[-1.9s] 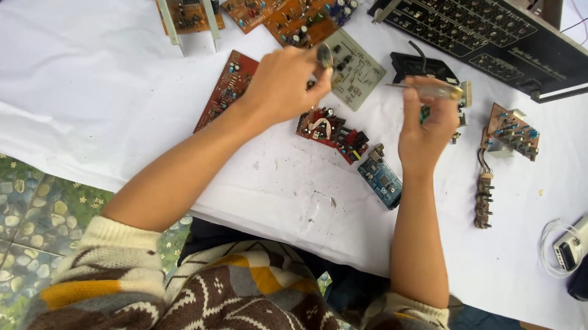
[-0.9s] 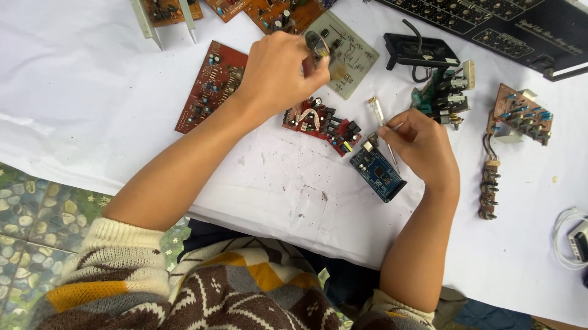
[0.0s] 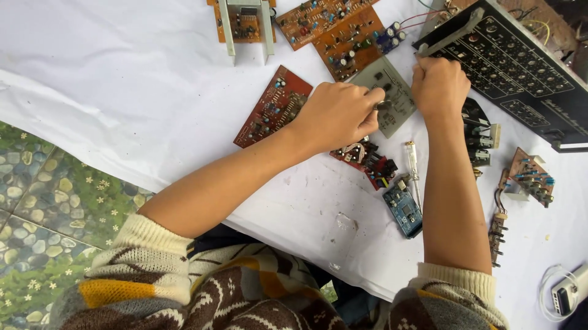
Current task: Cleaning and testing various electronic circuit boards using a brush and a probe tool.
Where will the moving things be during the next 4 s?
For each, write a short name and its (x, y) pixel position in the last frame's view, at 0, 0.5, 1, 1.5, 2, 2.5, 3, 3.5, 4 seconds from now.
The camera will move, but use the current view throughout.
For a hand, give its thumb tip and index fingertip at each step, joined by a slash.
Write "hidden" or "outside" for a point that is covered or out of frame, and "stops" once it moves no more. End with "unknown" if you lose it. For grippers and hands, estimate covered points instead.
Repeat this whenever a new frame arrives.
small paintbrush with dark handle: (379, 104) (386, 104) (383, 105) (380, 83) (381, 91) (387, 103) (386, 108) stops
left hand: (370, 109)/(366, 108) (371, 110)/(366, 109) (371, 109)/(365, 109) (378, 88)/(375, 89) (380, 92)/(382, 93) (386, 104)/(383, 103) (385, 112)/(383, 105) stops
right hand: (419, 67)/(419, 75) (424, 75)/(422, 59) (428, 69)/(433, 73) (469, 99)/(473, 105) (455, 131)/(459, 134) (422, 153)/(422, 156) (380, 165)/(377, 167) (370, 162)/(369, 166) (371, 160)/(368, 166)

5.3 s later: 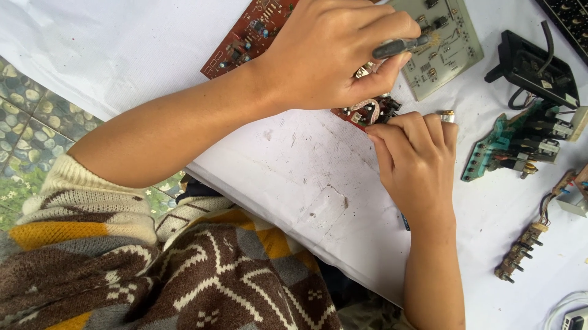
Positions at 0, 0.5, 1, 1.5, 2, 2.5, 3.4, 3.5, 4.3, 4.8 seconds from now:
clear tester screwdriver probe: (445, 116) (445, 116) (445, 116) (445, 116) (445, 116) (445, 116) (445, 116) (445, 116) (446, 156) (448, 149)
left hand: (405, 49)/(405, 38) (405, 51)/(408, 38) (404, 52)/(399, 51) (398, 58)/(406, 53) (397, 61)/(407, 45) (394, 62)/(399, 52) (395, 68)/(398, 66) (396, 67)/(400, 67) (398, 65)/(406, 64) (396, 65)/(403, 61)
right hand: (375, 125)/(372, 131) (378, 127)/(373, 134) (375, 142)/(372, 141) (448, 138)/(451, 139) outside outside (508, 153)/(492, 159) (483, 145)/(476, 153) (449, 146)/(458, 144) (446, 143)/(455, 143)

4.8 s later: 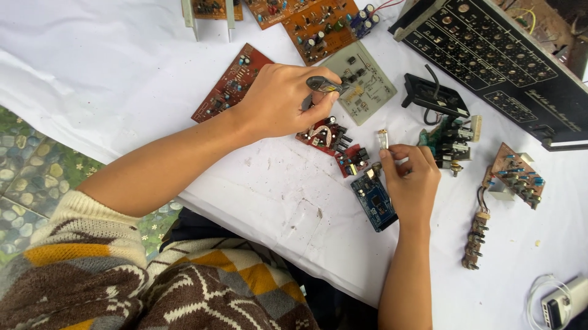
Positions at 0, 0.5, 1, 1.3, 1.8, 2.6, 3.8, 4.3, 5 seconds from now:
small paintbrush with dark handle: (331, 87) (324, 89) (327, 94) (323, 109) (330, 92) (326, 80) (331, 83) (322, 60) (324, 65)
left hand: (329, 94)/(333, 92) (330, 96)/(317, 97) (334, 98)/(331, 92) (334, 107)/(329, 104) (328, 98)/(316, 98) (323, 89)/(309, 89) (339, 101)/(321, 92) (333, 81)/(313, 78) (334, 78)/(325, 70)

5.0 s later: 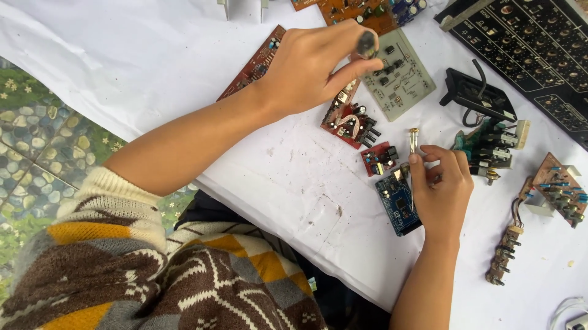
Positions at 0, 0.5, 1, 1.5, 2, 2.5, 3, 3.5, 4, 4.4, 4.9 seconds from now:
small paintbrush with dark handle: (367, 53) (363, 53) (366, 56) (366, 79) (371, 74) (368, 67) (360, 50) (366, 88) (368, 98) (380, 97) (374, 78)
clear tester screwdriver probe: (413, 164) (413, 160) (412, 159) (413, 161) (412, 161) (414, 163) (456, 167) (467, 177) (445, 174) (438, 175) (443, 169)
left hand: (376, 68)/(366, 58) (373, 67)/(368, 54) (378, 76)/(368, 66) (376, 88)/(370, 79) (381, 91)/(370, 81) (382, 79)/(368, 70) (378, 72)/(359, 63) (387, 111)/(372, 100) (383, 111)/(357, 101) (382, 114)/(360, 95) (378, 89)/(361, 76)
right hand: (415, 157)/(420, 152) (415, 156)/(421, 153) (413, 156)/(420, 150) (414, 156)/(420, 151) (415, 160)/(416, 156) (416, 156)/(417, 159) (464, 158)/(464, 167) (475, 179)/(494, 177) (454, 179)/(462, 168) (438, 175)/(468, 175) (445, 173)/(450, 171)

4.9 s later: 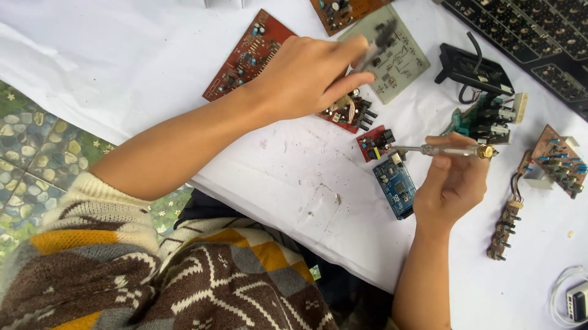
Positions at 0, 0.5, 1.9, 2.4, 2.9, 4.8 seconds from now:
small paintbrush with dark handle: (366, 60) (349, 53) hidden hidden (269, 21) (273, 20)
clear tester screwdriver probe: (441, 150) (429, 162) (434, 162) (442, 158) stops
left hand: (370, 71)/(352, 59) (356, 63)/(335, 54) unknown
right hand: (443, 155)/(448, 153) (424, 157)/(441, 153) (416, 160)/(449, 160) (437, 157)/(461, 158) (436, 159)/(453, 155) (436, 159)/(451, 153)

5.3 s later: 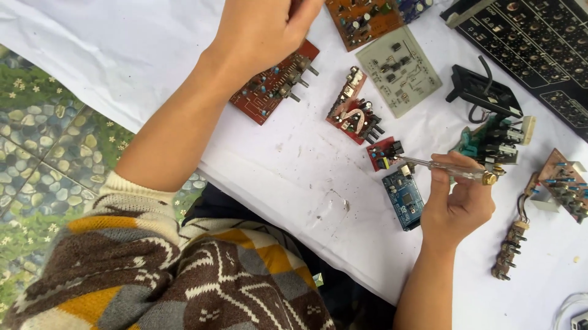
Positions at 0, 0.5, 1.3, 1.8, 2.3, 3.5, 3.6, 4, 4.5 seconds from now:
small paintbrush with dark handle: (298, 19) (297, 4) (340, 116) (340, 116) (340, 116) (341, 103) (348, 93) (314, 24) (320, 16)
clear tester screwdriver probe: (447, 168) (440, 174) (442, 175) (443, 176) (444, 175) (445, 174) (445, 172) (454, 179) (449, 174)
right hand: (442, 165)/(454, 158) (430, 165)/(446, 170) (433, 168)/(434, 167) (433, 167)/(434, 166) (434, 167)/(435, 166) (435, 167)/(436, 166) (436, 166)/(437, 165) (444, 171)/(469, 173) (436, 167)/(454, 166)

